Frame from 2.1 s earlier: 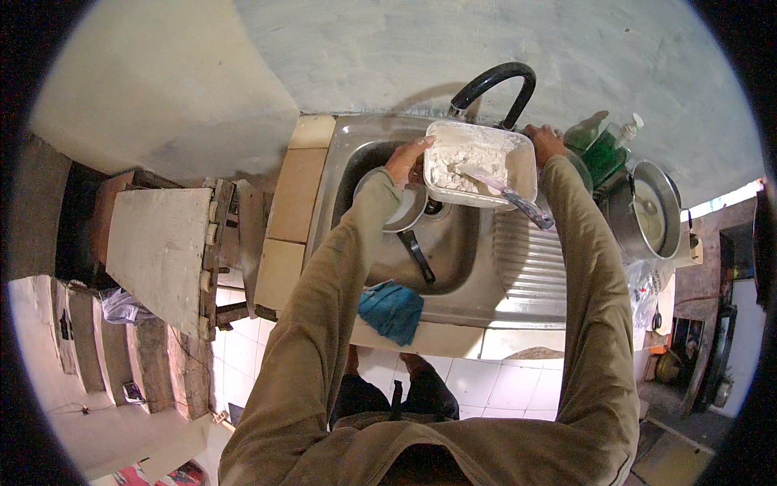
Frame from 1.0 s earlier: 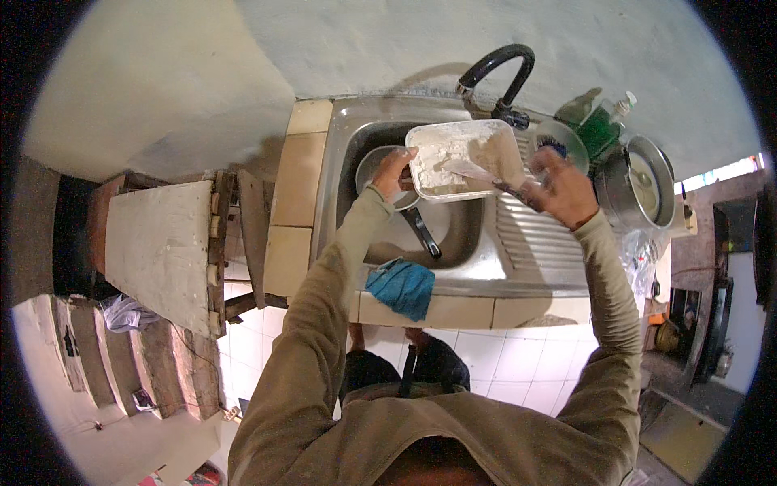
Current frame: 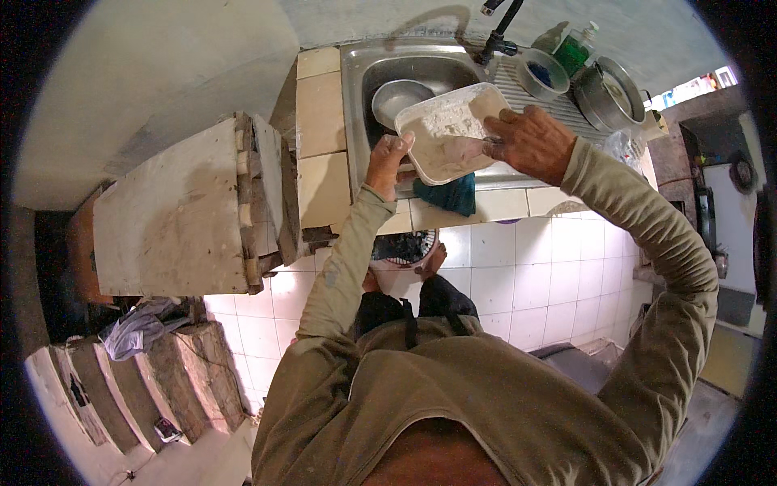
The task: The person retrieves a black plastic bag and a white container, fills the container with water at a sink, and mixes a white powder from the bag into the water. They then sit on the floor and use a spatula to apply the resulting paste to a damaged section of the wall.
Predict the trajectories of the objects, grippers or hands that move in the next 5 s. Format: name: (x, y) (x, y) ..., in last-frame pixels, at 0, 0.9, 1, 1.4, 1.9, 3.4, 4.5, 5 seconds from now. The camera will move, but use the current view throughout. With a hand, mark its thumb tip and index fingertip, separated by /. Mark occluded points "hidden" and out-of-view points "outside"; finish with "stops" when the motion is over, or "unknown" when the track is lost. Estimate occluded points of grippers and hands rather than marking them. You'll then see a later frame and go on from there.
white rectangular plastic container: (454, 132) (421, 202) (425, 216) (468, 257) (497, 334) (421, 447) (397, 470) (398, 483)
pink spatula with purple-black handle: (482, 148) (440, 219) (449, 235) (507, 265) (534, 334) (425, 477) outside outside
left hand: (406, 137)/(407, 142) (372, 213)/(377, 207) (375, 221)/(378, 211) (414, 260)/(414, 251) (456, 332)/(450, 319) (413, 434)/(417, 412) (394, 461)/(403, 446) (391, 476)/(399, 463)
right hand: (503, 155)/(489, 146) (472, 233)/(458, 219) (483, 242)/(465, 227) (534, 286)/(526, 271) (549, 350)/(547, 339) (415, 481)/(418, 479) outside outside

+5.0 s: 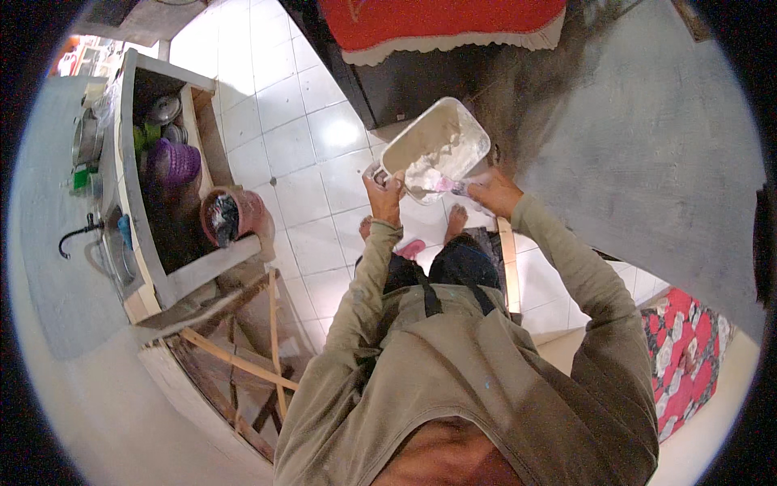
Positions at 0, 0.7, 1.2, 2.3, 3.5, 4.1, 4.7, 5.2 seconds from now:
white rectangular plastic container: (436, 148) (508, 122) (474, 134) (459, 154) stops
pink spatula with purple-black handle: (453, 186) (506, 152) (482, 140) (476, 155) (480, 171) (492, 170) (499, 172) (493, 169)
left hand: (399, 169)/(379, 160) (460, 156)/(437, 151) (442, 160)/(425, 156) (445, 158)/(435, 154) (444, 159)/(436, 150) (446, 159)/(441, 155) (441, 157)/(438, 154) (438, 158)/(436, 154)
right hand: (465, 180)/(468, 185) (515, 170)/(507, 156) (493, 160)/(490, 151) (478, 160)/(479, 153) (482, 179)/(482, 178) (495, 183)/(493, 181) (504, 181)/(502, 178) (496, 176)/(495, 174)

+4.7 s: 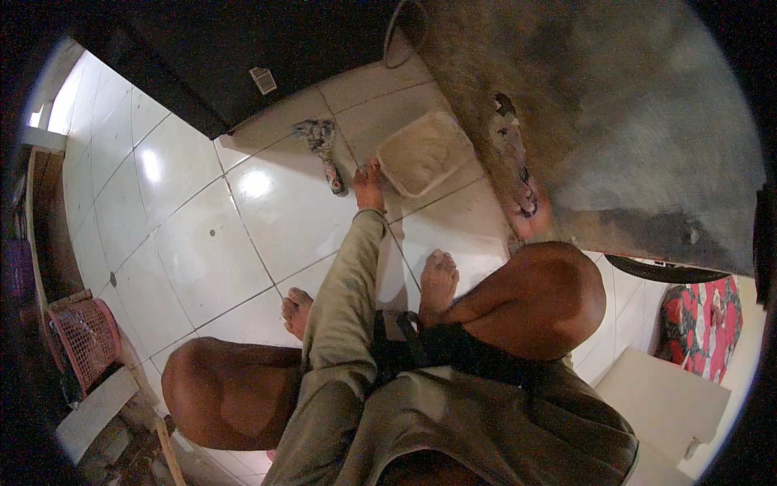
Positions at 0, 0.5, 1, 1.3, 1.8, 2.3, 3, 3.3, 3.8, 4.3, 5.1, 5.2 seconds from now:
pink spatula with purple-black handle: (518, 165) (509, 160) (502, 170) (497, 165) (514, 178) (513, 167) (511, 191) (466, 157) (435, 168) (440, 164) (464, 182) (463, 181)
left hand: (378, 166)/(369, 165) (372, 173)/(366, 168) (370, 173)/(368, 173) (359, 175)/(359, 171) (366, 174)/(362, 171) (360, 176)/(363, 171) (380, 173)/(372, 168) (382, 173)/(370, 166) (386, 177)/(375, 165) (382, 173)/(376, 166) (374, 184)/(374, 182) (373, 185)/(373, 182)
right hand: (534, 183)/(526, 178) (522, 175)/(515, 171) (508, 179)/(501, 179) (500, 164)/(495, 165) (527, 194)/(519, 193) (523, 177)/(518, 178) (510, 200)/(508, 190) (476, 153)/(479, 138) (446, 158)/(442, 148) (454, 158)/(449, 149) (475, 198)/(471, 187) (474, 199)/(471, 187)

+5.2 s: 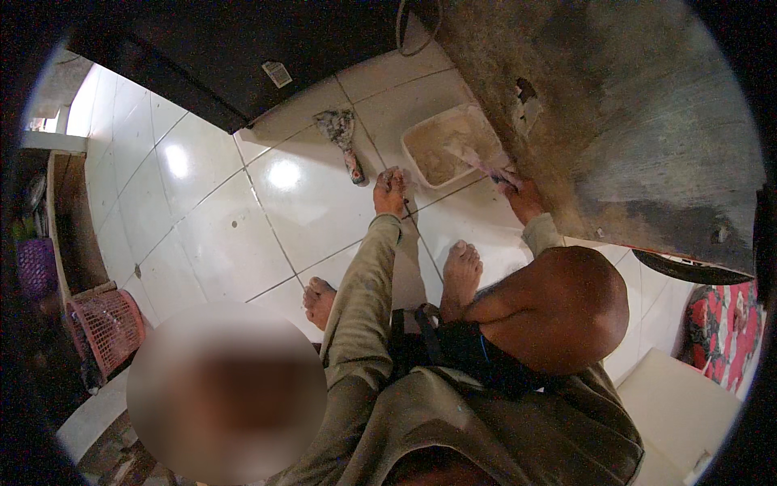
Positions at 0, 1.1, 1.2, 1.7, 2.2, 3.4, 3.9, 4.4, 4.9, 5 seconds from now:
pink spatula with purple-black handle: (488, 169) (551, 100) (555, 101) (570, 110) (535, 133) (538, 145) (544, 133) (546, 148) (547, 155) (539, 155)
right hand: (499, 188)/(496, 176) (565, 105)/(567, 93) (566, 101)/(567, 89) (581, 126)/(581, 113) (535, 159)/(539, 142) (536, 165)/(541, 146) (550, 147)/(554, 128) (544, 164)/(551, 145) (539, 177)/(548, 156) (539, 178)/(546, 157)

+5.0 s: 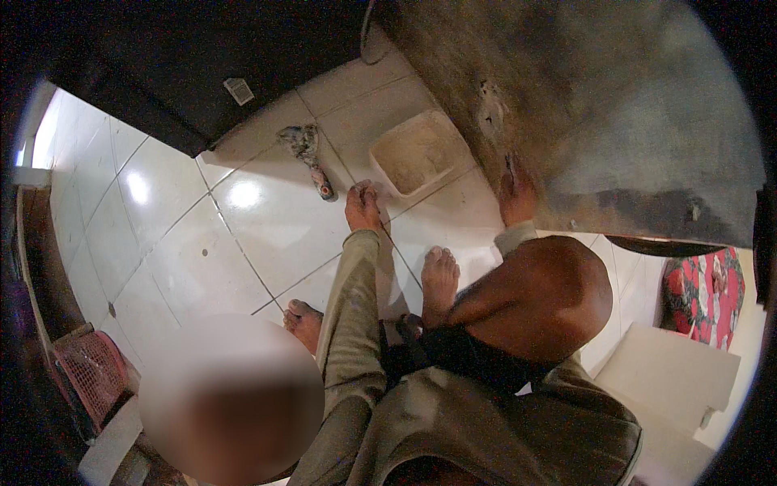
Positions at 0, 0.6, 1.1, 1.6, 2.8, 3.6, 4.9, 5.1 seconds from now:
pink spatula with purple-black handle: (507, 156) (453, 161) (421, 158) (475, 161) (517, 144) (524, 86) (517, 96) (511, 92)
left hand: (370, 191)/(368, 184) (361, 176)/(350, 168) (376, 175)/(368, 166) (357, 173)/(357, 166) (366, 187)/(363, 179) stops
right hand: (509, 178)/(515, 157) (472, 169)/(463, 153) (434, 161)/(423, 153) (490, 174)/(486, 158) (521, 165)/(528, 145) (538, 106)/(536, 87) (532, 114)/(523, 99) (525, 107)/(517, 93)

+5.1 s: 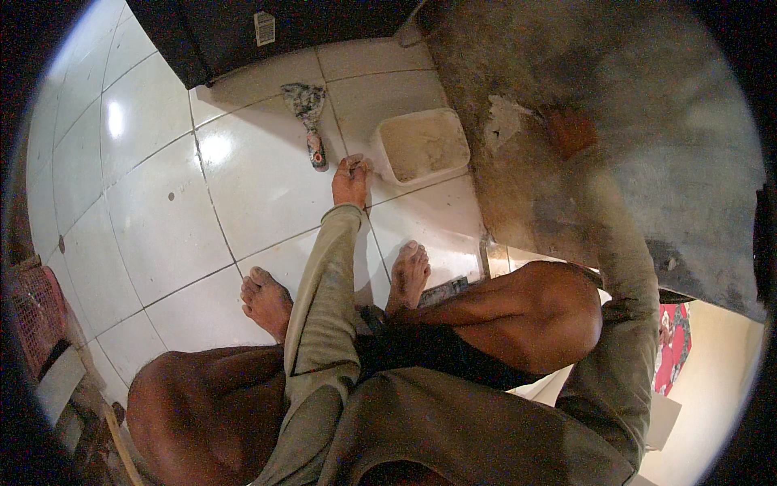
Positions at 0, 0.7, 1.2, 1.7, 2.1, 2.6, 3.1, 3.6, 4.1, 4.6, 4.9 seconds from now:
pink spatula with purple-black handle: (532, 114) (521, 103) (482, 149) (473, 160) (492, 182) (475, 159) (497, 205) (487, 210) (460, 187) (450, 201) (438, 195)
left hand: (361, 166)/(361, 158) (356, 164)/(355, 156) (345, 162)/(345, 155) (351, 165)/(353, 158) (363, 168)/(361, 159) (354, 166)/(352, 158) (349, 169)/(348, 160) (343, 159)/(343, 151) (373, 152)/(357, 142) (328, 140)/(304, 136) (307, 142)/(289, 134)
right hand: (542, 132)/(536, 117) (537, 125)/(535, 108) (478, 161)/(485, 151) (463, 167)/(471, 157) (494, 203)/(500, 192) (477, 182)/(479, 173) (491, 222)/(492, 210) (479, 222)/(484, 211) (466, 210)/(471, 195) (448, 220)/(452, 208) (441, 214)/(439, 200)

